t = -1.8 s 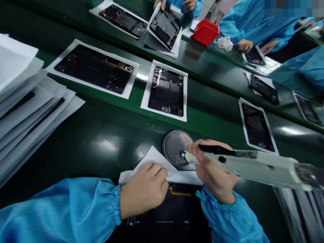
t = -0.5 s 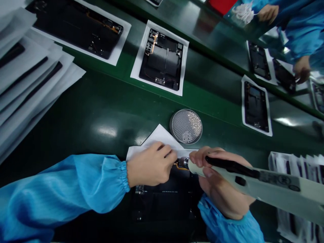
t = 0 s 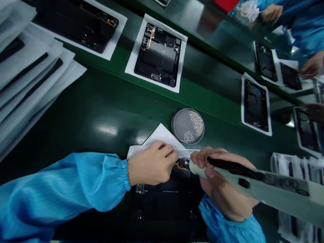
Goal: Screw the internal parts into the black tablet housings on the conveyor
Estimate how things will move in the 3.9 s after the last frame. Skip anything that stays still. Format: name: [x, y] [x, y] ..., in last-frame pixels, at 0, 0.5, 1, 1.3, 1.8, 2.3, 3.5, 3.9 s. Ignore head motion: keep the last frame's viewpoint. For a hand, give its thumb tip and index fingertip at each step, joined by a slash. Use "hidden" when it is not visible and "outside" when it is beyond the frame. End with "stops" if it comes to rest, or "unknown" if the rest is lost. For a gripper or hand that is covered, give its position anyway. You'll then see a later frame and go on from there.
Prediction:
pale green electric screwdriver: [261, 185] [270, 192] [269, 190] [267, 189] [290, 192] [323, 204] [279, 195] [282, 196]
left hand: [173, 166]/[169, 163] [176, 164]/[172, 161] [175, 164]/[172, 160] [175, 164]/[172, 160] [177, 158]/[172, 159] [170, 160]/[168, 163] [169, 166]/[173, 158] [169, 164]/[173, 158]
right hand: [205, 166]/[214, 158] [213, 171]/[228, 163] [212, 170]/[226, 162] [211, 170]/[224, 162] [227, 169]/[240, 160] [236, 169]/[250, 162] [208, 169]/[217, 161] [211, 170]/[223, 162]

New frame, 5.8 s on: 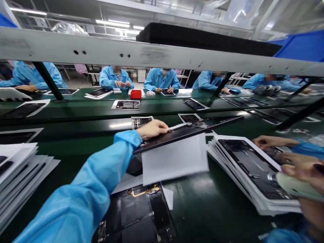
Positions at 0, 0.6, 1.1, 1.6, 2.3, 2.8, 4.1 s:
pale green electric screwdriver: hidden hidden [152, 158] [142, 169] [136, 173] [138, 175] [142, 149]
black tablet housing on white sheet: [185, 134] [185, 165] [180, 167] stops
left hand: [167, 131]/[168, 134] [152, 152]/[153, 153] [131, 193]/[134, 194] [134, 198]/[134, 200] [134, 203]/[135, 205] [134, 204]/[136, 204] [133, 210]/[138, 196]

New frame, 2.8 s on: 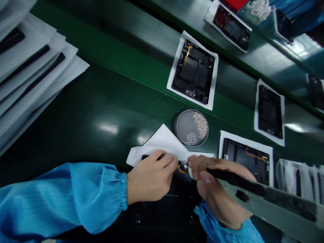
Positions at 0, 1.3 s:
pale green electric screwdriver: [258, 197] [284, 142]
left hand: [174, 174]/[171, 170] [171, 178]/[177, 165]
right hand: [199, 171]/[210, 168] [219, 128]/[229, 124]

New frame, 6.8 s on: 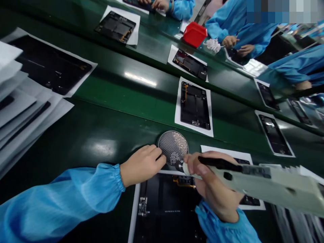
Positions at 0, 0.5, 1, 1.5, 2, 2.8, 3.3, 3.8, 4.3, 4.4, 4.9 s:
pale green electric screwdriver: [253, 181] [225, 170] [225, 171] [263, 210] [272, 212] [245, 200] [247, 206] [239, 176] [233, 173] [233, 173] [243, 201]
left hand: [159, 158]/[160, 160] [163, 160]/[163, 162] [164, 159]/[162, 162] [173, 181]/[170, 183] [175, 179]/[169, 180] [176, 193]/[174, 182] [172, 192]/[174, 179] [173, 191]/[176, 178] [175, 198]/[177, 179] [174, 199]/[177, 179] [173, 192]/[171, 182]
right hand: [199, 165]/[207, 156] [193, 163]/[198, 155] [191, 164]/[196, 156] [214, 186]/[223, 179] [214, 186]/[226, 179] [200, 186]/[208, 176] [206, 189]/[214, 179] [196, 164]/[201, 156] [193, 162]/[199, 155] [193, 161]/[199, 155] [201, 186]/[206, 177]

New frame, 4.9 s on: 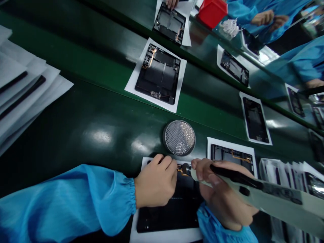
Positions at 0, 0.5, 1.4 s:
pale green electric screwdriver: [263, 194] [256, 196] [269, 198]
left hand: [176, 180]/[174, 171] [174, 178]/[173, 170] [170, 175]/[169, 170]
right hand: [213, 176]/[220, 168] [201, 174]/[210, 170] [210, 175]/[216, 168]

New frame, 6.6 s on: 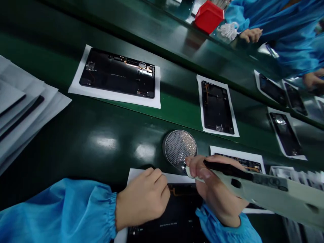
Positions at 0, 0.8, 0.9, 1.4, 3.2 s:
pale green electric screwdriver: [258, 188] [297, 233] outside outside hidden
left hand: [166, 188]/[162, 191] [166, 184]/[164, 187] [167, 184]/[166, 185] [171, 193]/[165, 190] [173, 209]/[173, 186]
right hand: [201, 168]/[212, 161] [228, 194]/[243, 187] [224, 202]/[241, 197] [205, 205]/[218, 203] unknown

